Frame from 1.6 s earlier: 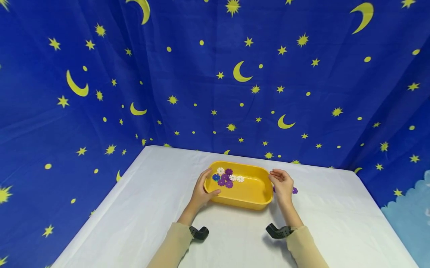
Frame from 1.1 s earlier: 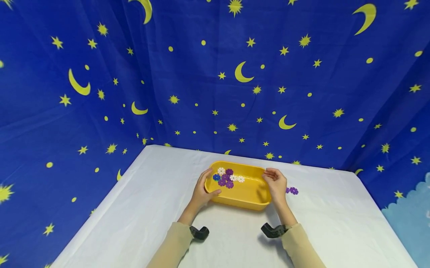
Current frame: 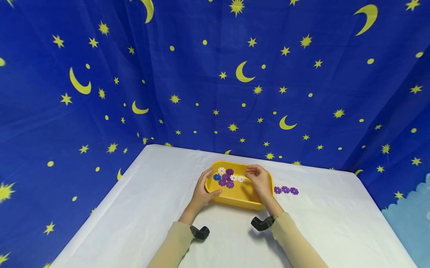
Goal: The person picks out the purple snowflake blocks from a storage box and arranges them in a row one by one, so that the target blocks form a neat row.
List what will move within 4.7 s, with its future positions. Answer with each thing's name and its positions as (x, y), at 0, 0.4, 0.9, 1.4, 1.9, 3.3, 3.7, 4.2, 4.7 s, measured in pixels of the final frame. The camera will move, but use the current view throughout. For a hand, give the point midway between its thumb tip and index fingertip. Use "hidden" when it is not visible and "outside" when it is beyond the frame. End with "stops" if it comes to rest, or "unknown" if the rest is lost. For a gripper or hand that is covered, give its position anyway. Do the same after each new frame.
purple snowflake block: (230, 185) (230, 185) (230, 185) (230, 185) (230, 184) (229, 180) (229, 178) (232, 178) (239, 175)
right hand: (245, 171) (235, 173) (229, 177) (228, 180) (227, 183) (225, 180) (226, 177) (228, 176) (236, 172)

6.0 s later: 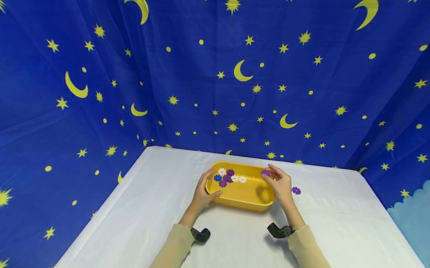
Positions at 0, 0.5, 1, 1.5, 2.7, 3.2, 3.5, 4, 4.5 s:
purple snowflake block: (266, 173) (279, 173) (290, 175) (299, 178) (306, 187) (305, 190) stops
right hand: (264, 170) (278, 170) (289, 172) (298, 175) (305, 184) (309, 185) (309, 184) (303, 178) (291, 173)

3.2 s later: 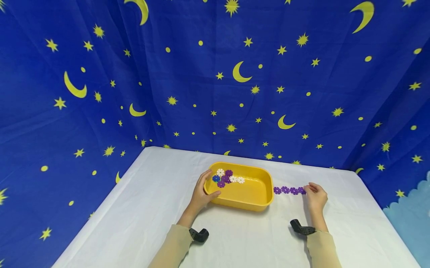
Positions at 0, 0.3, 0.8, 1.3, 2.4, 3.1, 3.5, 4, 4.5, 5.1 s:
right hand: (306, 185) (307, 184) (301, 179) (289, 174) (259, 165) (243, 167) (232, 171) (222, 175) (218, 179) (217, 183)

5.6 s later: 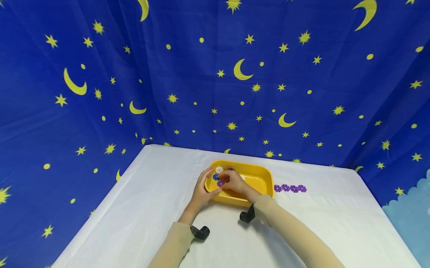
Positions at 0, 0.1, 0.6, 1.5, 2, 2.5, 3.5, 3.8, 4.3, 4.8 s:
purple snowflake block: (221, 183) (221, 183) (221, 183) (223, 177) (224, 173) (227, 169) (250, 167) (262, 165) (280, 167) (293, 172)
right hand: (216, 182) (216, 182) (217, 183) (219, 178) (221, 173) (224, 169) (248, 167) (259, 164) (276, 167) (290, 172)

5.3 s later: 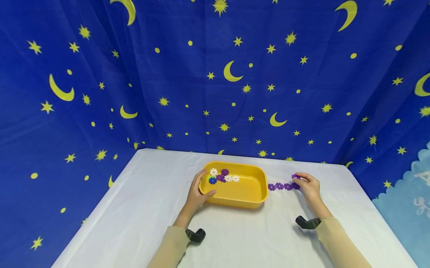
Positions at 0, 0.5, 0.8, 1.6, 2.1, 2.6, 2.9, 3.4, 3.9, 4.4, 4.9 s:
purple snowflake block: (296, 176) (304, 183) (303, 185) stops
right hand: (292, 176) (302, 183) (305, 183) (301, 176) (276, 166) (245, 164) (231, 166) (220, 173) (218, 177) stops

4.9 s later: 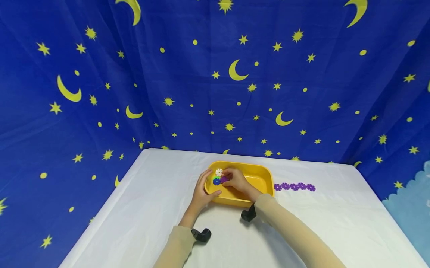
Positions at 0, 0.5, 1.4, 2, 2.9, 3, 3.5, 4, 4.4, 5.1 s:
purple snowflake block: (224, 179) (227, 175) (242, 172) (257, 173) (297, 174) (301, 175) (315, 179) (321, 182) (320, 186) (318, 187)
right hand: (220, 179) (223, 174) (240, 172) (255, 172) (295, 174) (299, 175) (314, 179) (319, 182) (319, 187) (317, 184)

